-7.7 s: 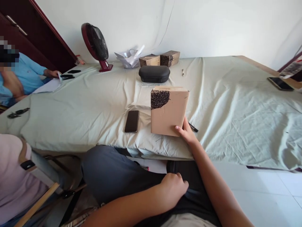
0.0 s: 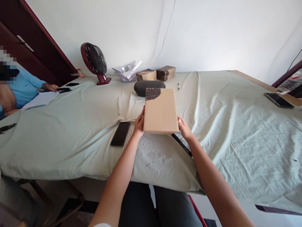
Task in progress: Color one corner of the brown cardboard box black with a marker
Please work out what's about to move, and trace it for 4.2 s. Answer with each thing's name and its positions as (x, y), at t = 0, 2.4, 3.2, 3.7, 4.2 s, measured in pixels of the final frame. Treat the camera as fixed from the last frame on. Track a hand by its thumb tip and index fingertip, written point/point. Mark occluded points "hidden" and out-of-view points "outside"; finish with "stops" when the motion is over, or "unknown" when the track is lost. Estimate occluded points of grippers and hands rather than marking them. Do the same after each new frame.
left hand: (145, 114)/(146, 110) (149, 120)/(148, 110) (141, 112)/(143, 110) (139, 127)/(139, 107) (143, 116)/(143, 110)
right hand: (177, 118)/(168, 113) (175, 118)/(178, 105) (179, 114)/(182, 106) (179, 123)/(178, 106) (182, 116)/(180, 112)

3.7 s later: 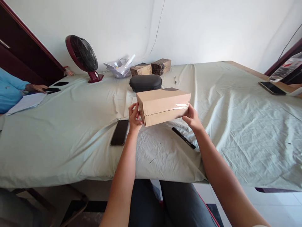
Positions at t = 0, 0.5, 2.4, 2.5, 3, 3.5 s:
brown cardboard box with black corner: (163, 106) (161, 105) (159, 100) (162, 99) (172, 100) (161, 108)
left hand: (139, 123)/(138, 103) (142, 112)/(141, 106) (148, 117)/(154, 109) (147, 115)/(155, 110) (159, 122)/(157, 112) (143, 120)/(146, 104)
right hand: (181, 116)/(178, 99) (183, 109)/(181, 105) (178, 111)/(171, 103) (178, 111)/(171, 104) (172, 124)/(172, 106) (166, 126)/(175, 102)

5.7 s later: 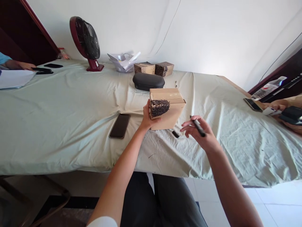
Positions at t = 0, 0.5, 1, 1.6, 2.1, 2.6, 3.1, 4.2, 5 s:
brown cardboard box with black corner: (167, 108) (163, 107) (163, 103) (159, 106) (162, 109) stops
black marker: (198, 127) (188, 100) (186, 100) (177, 109) (168, 113) (177, 104) (192, 145) (178, 135) (180, 126)
black marker cap: (176, 134) (176, 134) (176, 134) (176, 134) (176, 134) (176, 134) (176, 134) (176, 134) (177, 124)
left hand: (161, 120)/(150, 101) (163, 123)/(148, 102) (163, 122)/(146, 101) (159, 119)/(143, 99) (153, 113)/(146, 99) (152, 111)/(145, 99) (149, 113)/(146, 99) (150, 112)/(145, 97) (149, 112)/(145, 97)
right hand: (190, 127)/(191, 121) (171, 98)/(172, 102) (166, 98)/(170, 103) (165, 104)/(165, 104) (158, 106)/(157, 107) (165, 96)/(166, 96) (190, 149)/(190, 141) (179, 137)/(177, 132) (175, 124)/(178, 131)

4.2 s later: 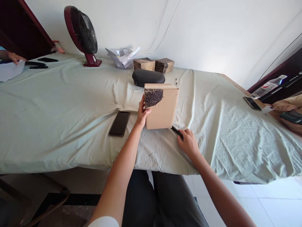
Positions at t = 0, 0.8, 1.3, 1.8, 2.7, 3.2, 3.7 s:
brown cardboard box with black corner: (160, 106) (161, 106) (161, 107) (161, 106) hidden hidden (153, 108)
black marker: (178, 133) (180, 124) (185, 130) (184, 127) stops
black marker cap: (174, 129) (178, 122) (176, 124) (174, 125) hidden hidden hidden
black smartphone: (119, 123) (119, 123) (119, 123) (119, 123) (122, 126) (109, 131) (137, 117)
left hand: (150, 110)/(146, 94) (150, 109)/(145, 94) (150, 109)/(145, 94) (149, 110)/(144, 94) (129, 122)/(117, 116) (118, 127)/(90, 116) (146, 113)/(115, 80)
right hand: (179, 135)/(178, 130) (175, 122)/(179, 129) (174, 123)/(176, 130) (175, 119)/(173, 119) unknown

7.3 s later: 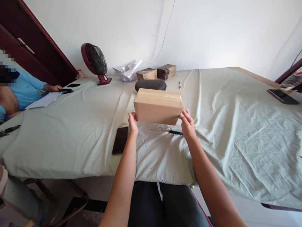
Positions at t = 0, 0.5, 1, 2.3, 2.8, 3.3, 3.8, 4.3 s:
brown cardboard box with black corner: (159, 107) (160, 109) (160, 107) (160, 112) (154, 118) (152, 113) stops
black marker: (179, 133) (179, 133) (179, 133) (179, 133) (179, 133) (179, 133) (171, 125) (169, 128)
black marker cap: (172, 132) (172, 132) (172, 132) (172, 132) (172, 132) (172, 132) (171, 123) (171, 126)
left hand: (129, 113)/(137, 115) (140, 117)/(140, 113) (135, 116)/(142, 111) (152, 127)/(143, 107) (147, 123)/(140, 111) (147, 120)/(138, 105) (147, 122)/(135, 104) (149, 123)/(137, 103)
right hand: (179, 115)/(178, 107) (178, 115)/(177, 104) (190, 111)/(181, 103) (166, 128)/(168, 110) (164, 128)/(163, 116) (167, 122)/(169, 109) (173, 125)/(171, 126) (171, 126)/(170, 125)

